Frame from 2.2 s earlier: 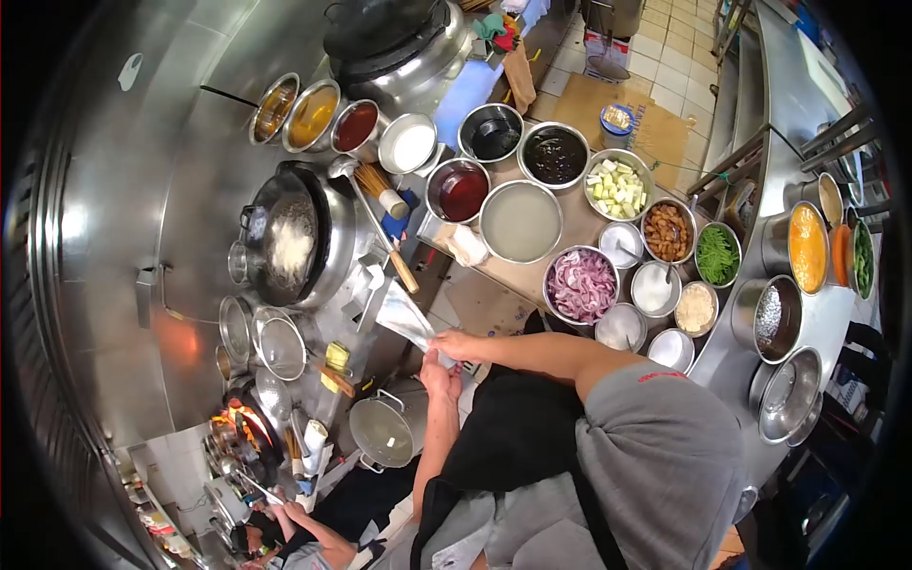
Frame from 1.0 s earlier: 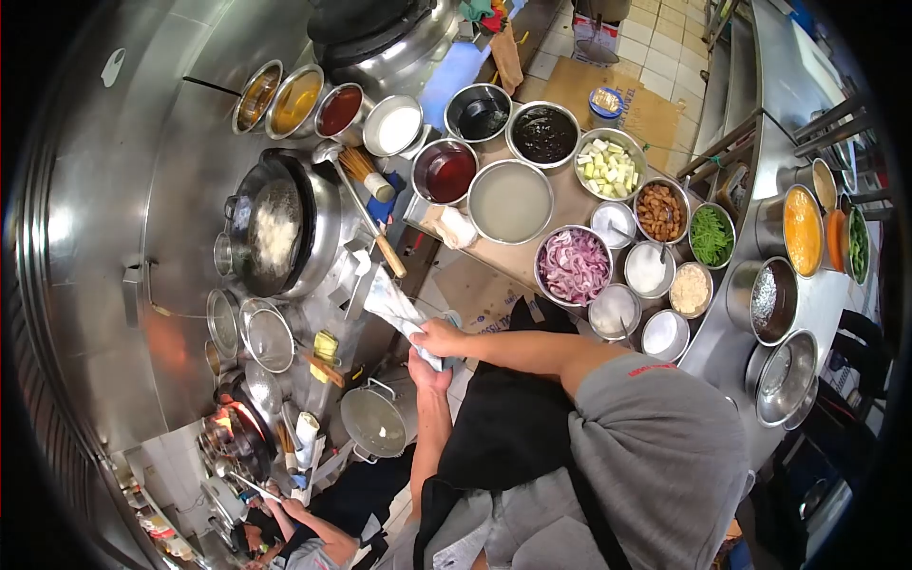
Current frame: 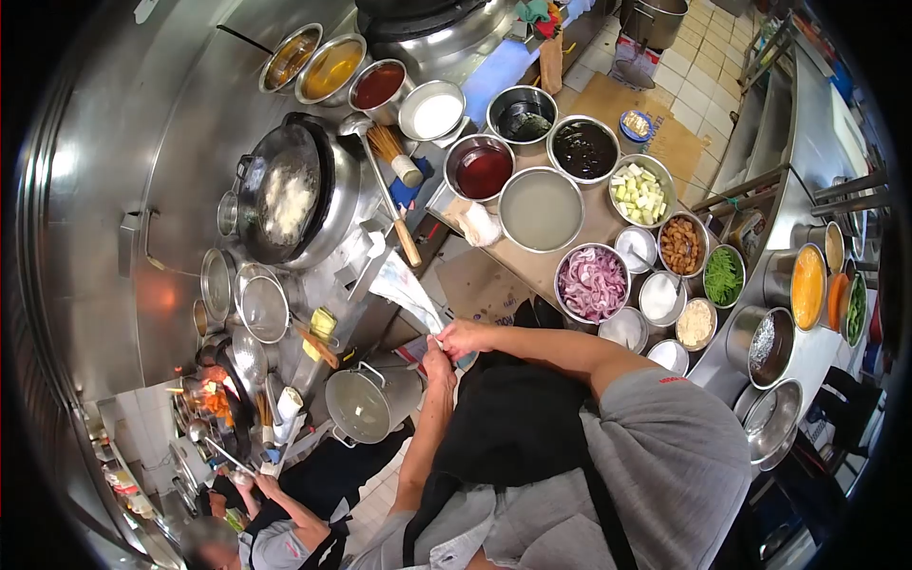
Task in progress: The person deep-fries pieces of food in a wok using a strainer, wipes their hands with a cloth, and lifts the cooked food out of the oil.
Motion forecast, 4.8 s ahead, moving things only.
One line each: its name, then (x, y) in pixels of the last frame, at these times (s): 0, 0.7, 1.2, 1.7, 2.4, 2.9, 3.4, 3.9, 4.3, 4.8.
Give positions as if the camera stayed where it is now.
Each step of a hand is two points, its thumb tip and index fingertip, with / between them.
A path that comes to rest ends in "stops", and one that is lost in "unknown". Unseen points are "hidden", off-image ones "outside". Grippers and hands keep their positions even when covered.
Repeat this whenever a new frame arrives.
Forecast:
white cloth: (409, 292) (404, 294) (401, 307) (400, 299) (388, 279) stops
mesh skimmer with metal handle: (265, 308) (265, 308) (265, 308) (265, 308) (265, 308) (242, 299) (247, 218) (259, 208) (261, 145) (279, 166)
left hand: (427, 335)/(445, 334) (438, 342)/(436, 350) (389, 347)/(410, 343) (388, 350)/(400, 347) (426, 399)/(434, 396) (434, 394)/(437, 392) (423, 419)/(427, 412) (415, 393)/(411, 380) (417, 395)/(414, 382) (415, 386)/(412, 374)
right hand: (444, 347)/(439, 348) (450, 315)/(454, 317) (403, 306)/(412, 316) (386, 338)/(391, 339) (302, 342)/(310, 347) (282, 326)/(282, 329) (307, 237)/(295, 226) (315, 225)/(306, 214) (303, 193)/(301, 181) (313, 224)/(312, 212)

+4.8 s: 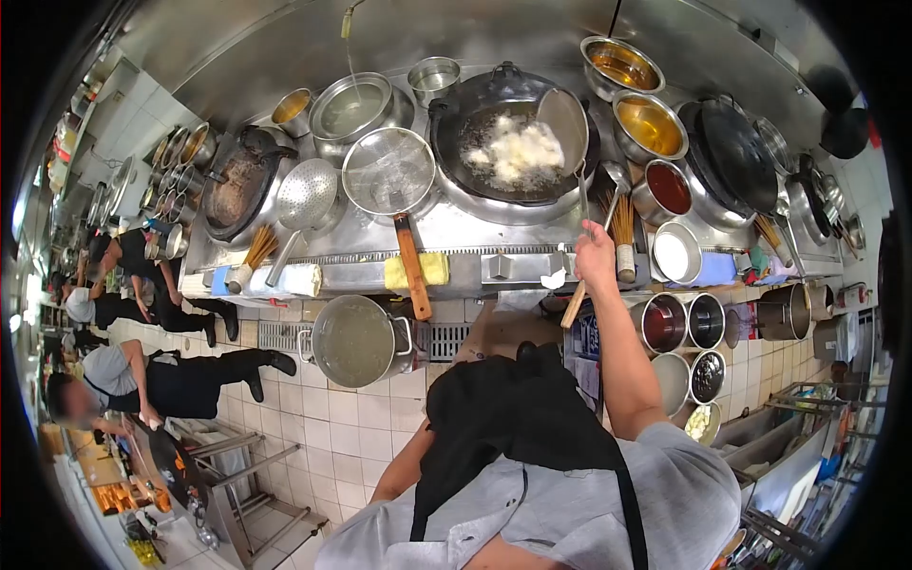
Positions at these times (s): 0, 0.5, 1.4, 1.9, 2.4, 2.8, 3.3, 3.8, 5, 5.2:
mesh skimmer with metal handle: (561, 131) (549, 120) (570, 109) (563, 123) (542, 134) (554, 123) (588, 111) (564, 135) (517, 120) (508, 131)
left hand: (461, 401)/(467, 389) (426, 423)/(432, 419) (411, 297)/(417, 301) (404, 346)/(421, 349) (434, 399)/(433, 401) (434, 396)/(435, 398) (433, 401)/(432, 403) stops
right hand: (583, 237)/(583, 223) (584, 249)/(586, 232) (599, 228)/(599, 214) (587, 219)/(586, 206) (579, 241)/(577, 226) (593, 241)/(591, 226) (612, 219)/(612, 203) (588, 237)/(588, 223) (571, 256)/(569, 237) (559, 255)/(557, 234)

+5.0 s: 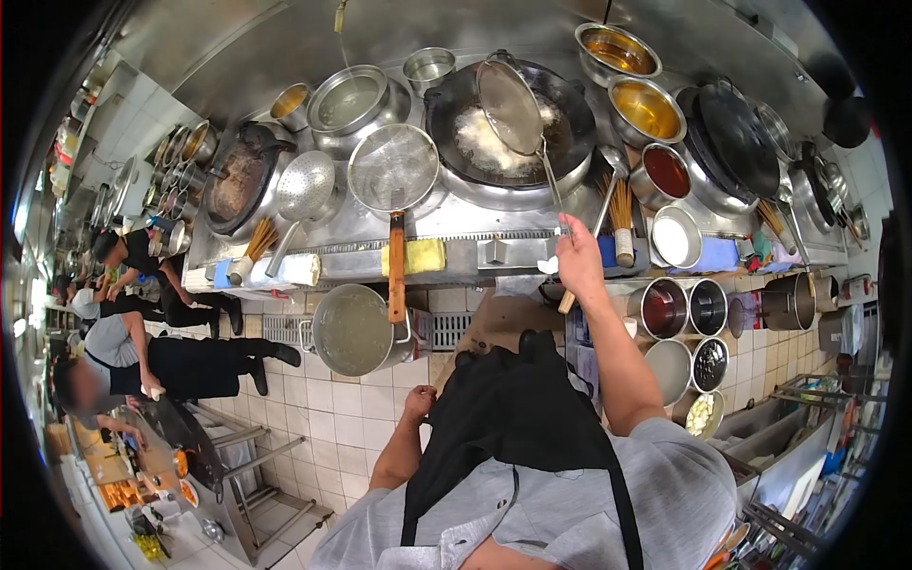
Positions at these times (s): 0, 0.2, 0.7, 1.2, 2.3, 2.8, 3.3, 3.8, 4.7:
mesh skimmer with metal handle: (509, 105) (500, 117) (485, 100) (523, 76) (572, 104) (544, 117) (553, 93) (562, 97) (554, 103)
right hand: (564, 237)/(561, 219) (551, 237)/(549, 216) (524, 203)/(524, 184) (573, 203)/(571, 182) (599, 232)/(602, 212) (575, 251)/(579, 229) (593, 248)/(595, 225) stops

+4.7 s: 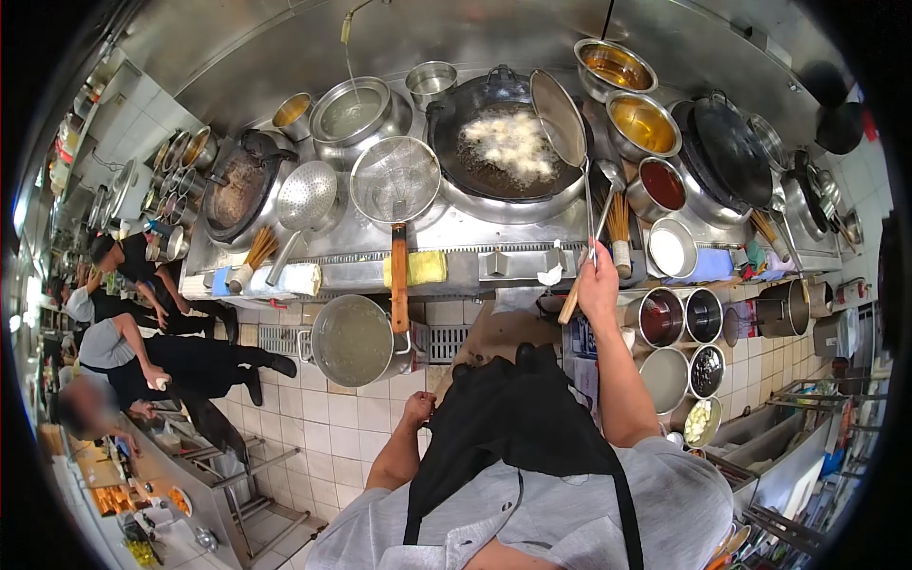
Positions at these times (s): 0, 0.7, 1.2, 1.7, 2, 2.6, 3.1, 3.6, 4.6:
mesh skimmer with metal handle: (557, 118) (556, 126) (559, 122) (562, 119) (576, 111) (549, 130) (537, 135) (531, 125) (569, 116)
right hand: (591, 262)/(592, 242) (590, 268)/(591, 248) (592, 263)/(592, 244) (592, 258)/(594, 240) (596, 227)/(599, 208) (567, 210)/(564, 199) (576, 227)/(572, 213) (585, 233)/(580, 216) (599, 221)/(598, 205)

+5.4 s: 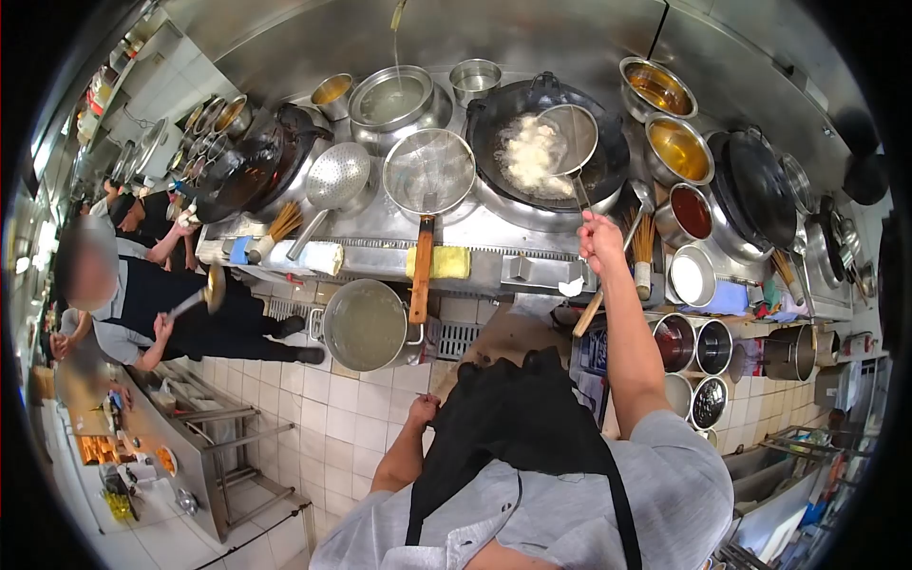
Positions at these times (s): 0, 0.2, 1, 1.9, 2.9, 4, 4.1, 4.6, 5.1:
mesh skimmer with metal handle: (564, 140) (559, 142) (548, 147) (523, 136) (591, 127) (510, 133) (471, 147) (436, 176) (427, 171)
right hand: (590, 226)/(585, 214) (590, 233)/(585, 220) (600, 270)/(597, 251) (588, 277)/(587, 259) (622, 269)/(624, 251) (550, 283)/(549, 262) (522, 283)/(518, 263) (471, 265)/(468, 266) (559, 363)/(559, 362)

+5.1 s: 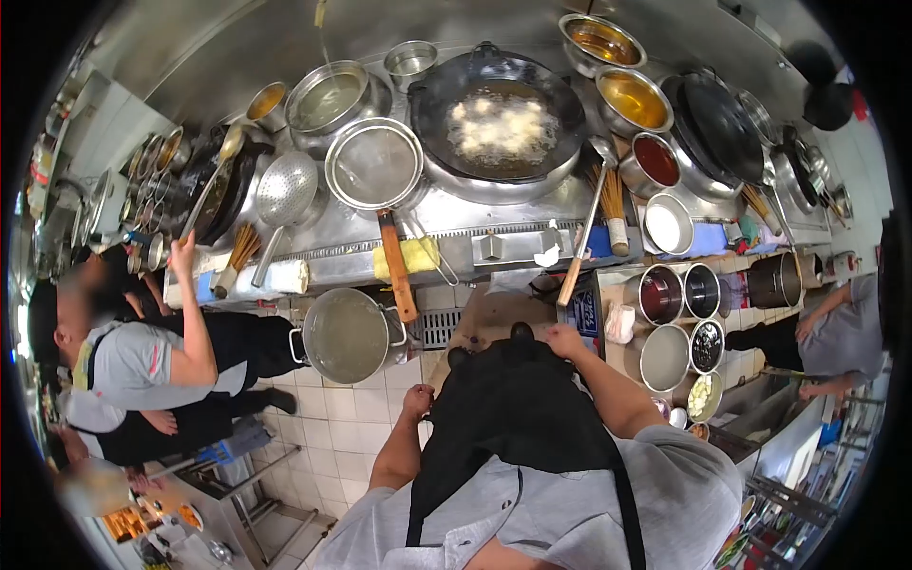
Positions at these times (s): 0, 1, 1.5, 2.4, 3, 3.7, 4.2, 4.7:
right hand: (549, 335)/(549, 334) (565, 350)/(566, 354) (575, 362)/(572, 357) stops

